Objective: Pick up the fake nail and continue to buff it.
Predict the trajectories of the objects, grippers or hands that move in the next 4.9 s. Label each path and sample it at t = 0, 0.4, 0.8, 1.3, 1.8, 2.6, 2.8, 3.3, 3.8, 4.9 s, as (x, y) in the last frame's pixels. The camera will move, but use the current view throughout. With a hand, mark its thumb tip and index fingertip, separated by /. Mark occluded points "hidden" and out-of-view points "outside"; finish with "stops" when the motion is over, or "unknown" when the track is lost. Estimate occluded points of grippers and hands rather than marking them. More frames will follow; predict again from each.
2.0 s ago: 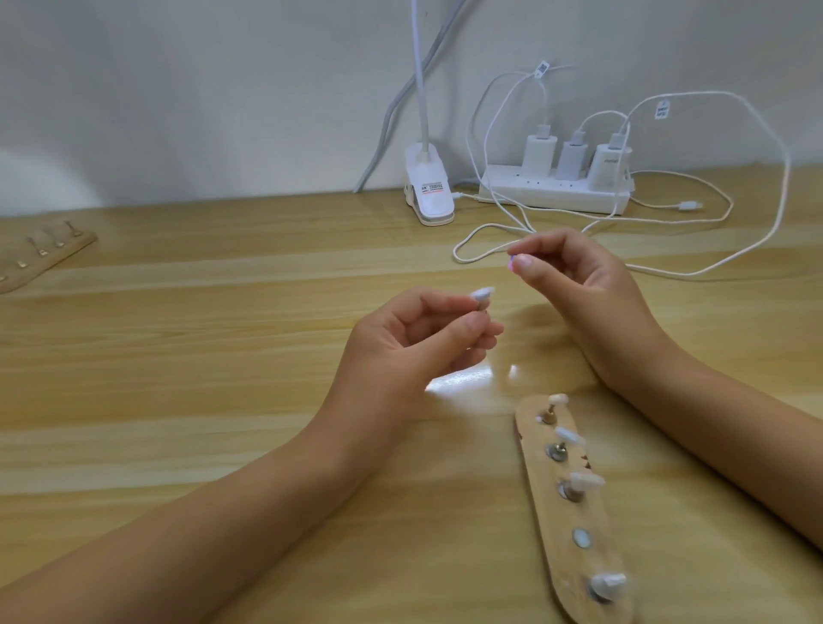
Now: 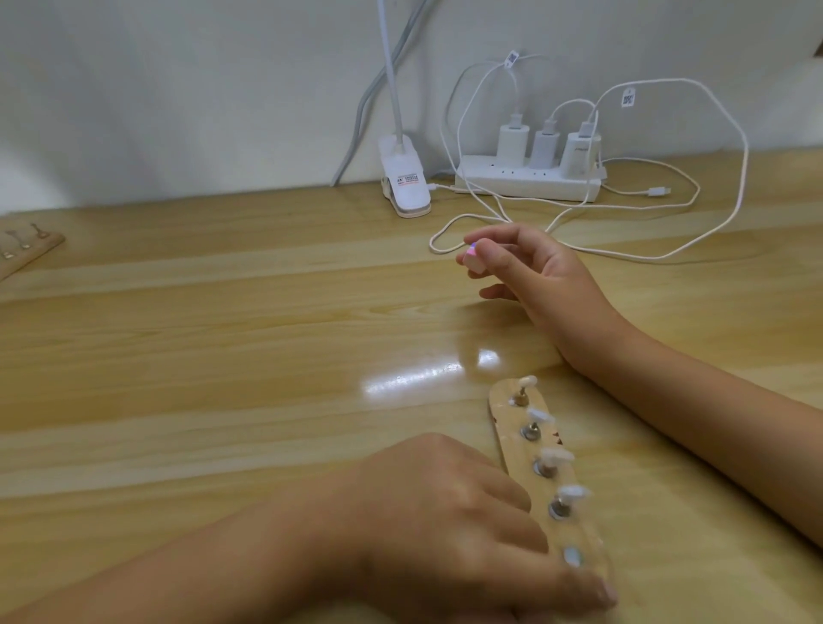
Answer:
pink and purple nail buffer block: (473, 259) (468, 266) (468, 261) (452, 274) (445, 266) (453, 275) (459, 276) (454, 277) (450, 297) (453, 292)
large white fake nail on metal stand: (569, 552) (569, 552) (490, 410) (425, 292) (435, 295) (441, 298) stops
right hand: (478, 247)/(466, 241) (469, 251)/(462, 253) (473, 252)/(461, 246) (455, 282)/(434, 257) (452, 274)/(434, 238) (471, 250)/(439, 256) (477, 249)/(443, 256) (462, 267)/(438, 265) (458, 271)/(439, 296) (457, 268)/(447, 291)

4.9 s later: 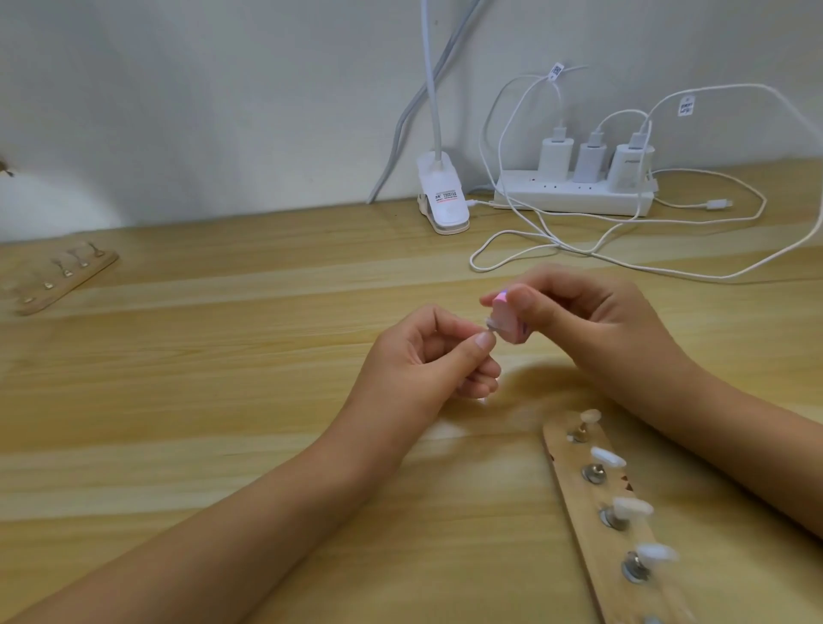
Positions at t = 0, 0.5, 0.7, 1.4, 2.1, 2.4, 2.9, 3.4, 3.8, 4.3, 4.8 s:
pink and purple nail buffer block: (507, 318) (497, 304) (518, 276) (497, 307) (512, 304) (499, 308) (490, 314) (494, 316) (494, 320) (503, 313) (488, 314)
left hand: (491, 338)/(485, 343) (487, 334)/(481, 339) (485, 329)/(493, 319) (489, 335)/(491, 341) (489, 336)/(486, 337) (492, 342)/(487, 347) (490, 342)/(483, 349) stops
right hand: (511, 292)/(499, 316) (502, 310)/(486, 298) (517, 297)/(514, 253) (490, 322)/(486, 294) (518, 289)/(499, 294) (511, 297)/(488, 294) (494, 319)/(481, 302) (494, 324)/(489, 310) (493, 322)/(492, 314) (503, 297)/(492, 302) (499, 320)/(485, 305)

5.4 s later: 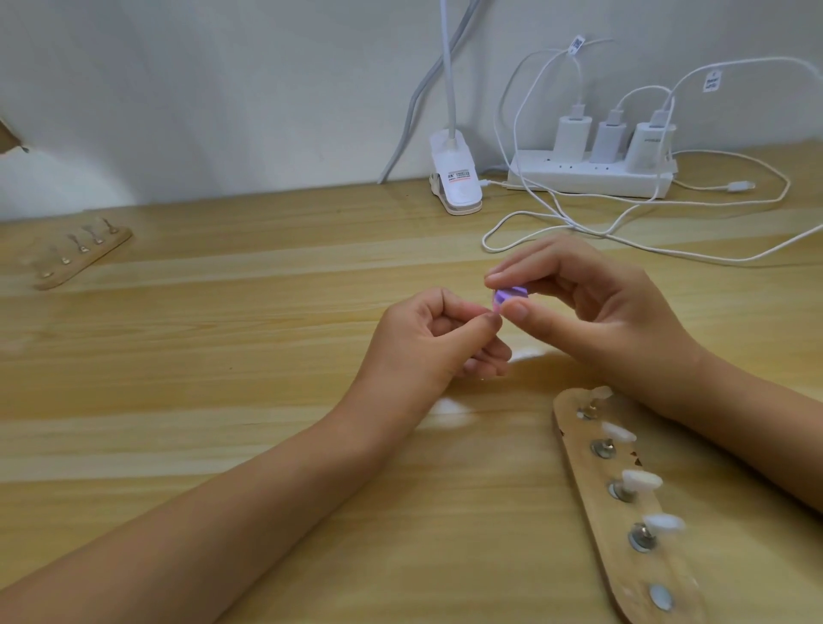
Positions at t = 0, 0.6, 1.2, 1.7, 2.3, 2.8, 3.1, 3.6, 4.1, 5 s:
pink and purple nail buffer block: (509, 297) (512, 290) (523, 270) (514, 284) (510, 291) (518, 290) (510, 293) (514, 294) (518, 292) (503, 288)
large white fake nail on metal stand: (497, 303) (492, 299) (501, 296) (505, 303) (507, 306) (516, 306) (512, 307) (510, 307) (508, 303) (498, 301)
right hand: (504, 307)/(493, 284) (506, 304)/(504, 281) (536, 243)/(522, 257) (532, 263)/(497, 263) (519, 277)/(492, 278) (515, 279)/(493, 279) (512, 286)/(488, 285) (521, 280)/(495, 283) (525, 280)/(499, 283) (506, 289)/(492, 279)

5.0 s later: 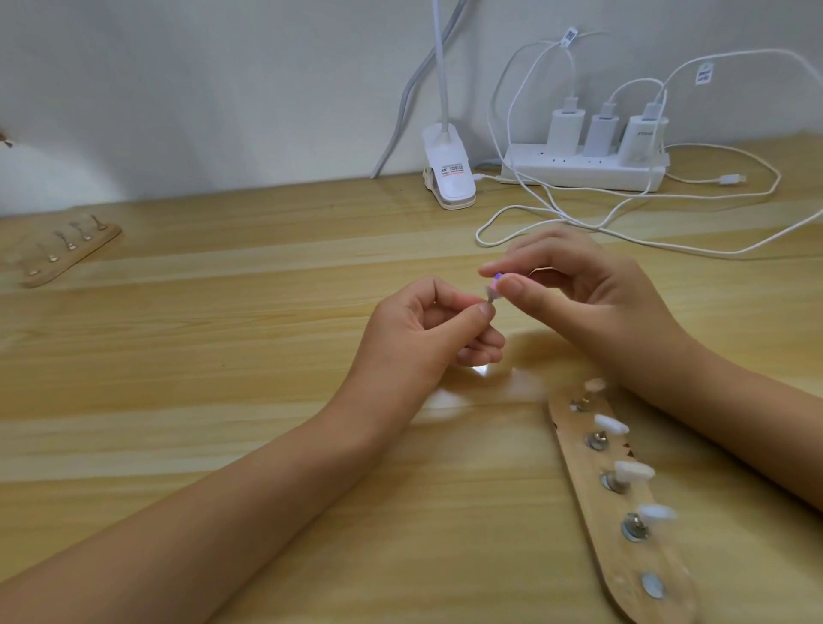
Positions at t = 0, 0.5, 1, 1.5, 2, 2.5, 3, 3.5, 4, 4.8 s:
pink and purple nail buffer block: (496, 282) (522, 270) (498, 275) (504, 272) (508, 276) (499, 279) (511, 269) (521, 260) (527, 264) (506, 290)
left hand: (489, 307)/(483, 313) (484, 304)/(478, 308) (490, 299)/(485, 303) (491, 302)/(489, 305) (497, 310)/(490, 313) (498, 313)/(491, 316) (493, 309)/(485, 308) (507, 311)/(499, 307) (502, 309)/(493, 299) (498, 313)/(496, 304)
right hand: (500, 283)/(485, 272) (506, 280)/(494, 262) (509, 282)/(501, 255) (508, 273)/(507, 263) (518, 268)/(504, 269) (514, 270)/(502, 277) (514, 268)/(500, 266) (538, 242)/(513, 235) (548, 244)/(522, 243) (515, 270)/(493, 268)

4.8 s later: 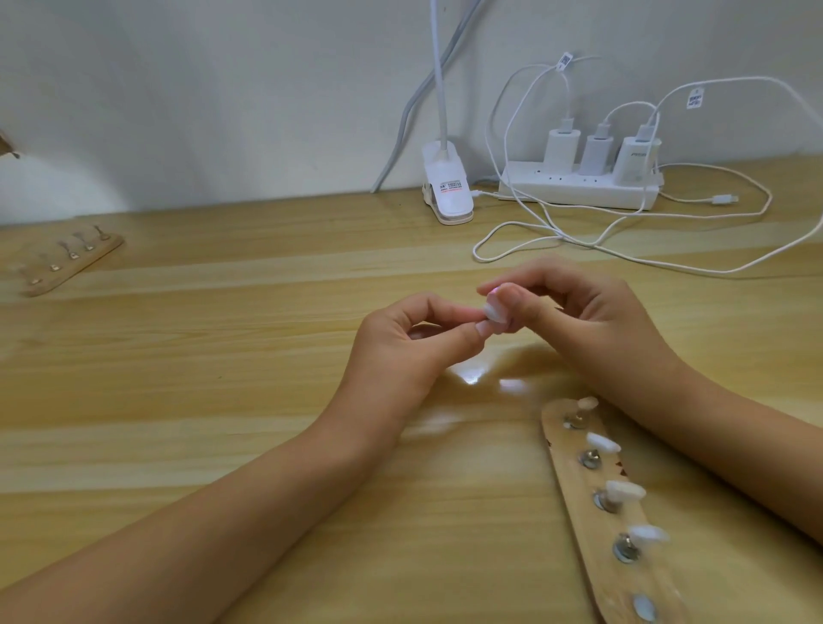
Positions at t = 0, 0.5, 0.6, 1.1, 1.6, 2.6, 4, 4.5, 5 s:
pink and purple nail buffer block: (500, 308) (504, 304) (506, 308) (503, 311) (509, 311) (498, 308) (569, 247) (535, 245) (487, 293)
large white fake nail on metal stand: (494, 314) (493, 321) (495, 321) (496, 325) (497, 326) (488, 323) (679, 619) stops
small cream fake nail on metal stand: (584, 410) (584, 410) (584, 410) (584, 410) (584, 410) (584, 410) (585, 405) (517, 304) (503, 301)
left hand: (493, 330)/(490, 321) (497, 336)/(492, 328) (500, 337)/(492, 331) (497, 337)/(495, 334) (502, 343)/(498, 337) (496, 333)/(495, 336) (593, 431)/(595, 401) (516, 321)/(524, 315) (488, 314)/(502, 321)
right hand: (509, 288)/(488, 286) (511, 287)/(491, 292) (507, 289)/(490, 301) (503, 295)/(488, 299) (506, 294)/(494, 307) (485, 310)/(496, 312) (590, 206)/(565, 232) (554, 236)/(535, 227) (495, 306)/(471, 277)

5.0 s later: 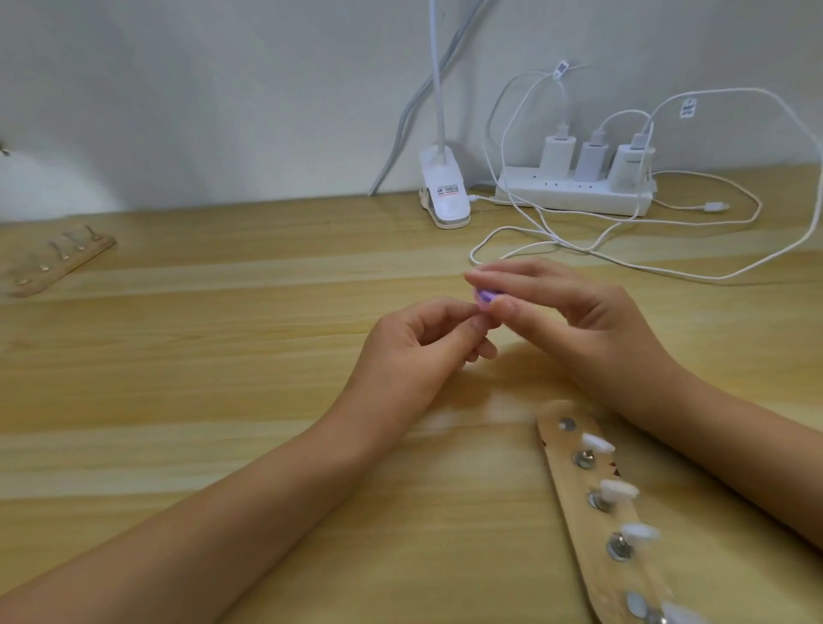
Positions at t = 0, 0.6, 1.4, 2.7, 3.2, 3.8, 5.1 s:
pink and purple nail buffer block: (486, 297) (512, 270) (508, 307) (514, 316) (517, 306) (512, 317) (505, 283)
small cream fake nail on metal stand: (502, 305) (485, 301) (497, 313) (501, 329) (500, 325) (500, 325) (490, 300)
left hand: (487, 318)/(500, 326) (481, 311)/(495, 310) (498, 331)/(489, 328) (499, 341)/(497, 341) (498, 341)/(492, 341) (496, 341)/(493, 343) (481, 313)/(498, 317)
right hand: (494, 311)/(470, 281) (505, 290)/(499, 262) (511, 275)/(502, 282) (514, 277)/(511, 291) (510, 279)/(514, 290) (509, 283)/(510, 297) (499, 301)/(486, 255)

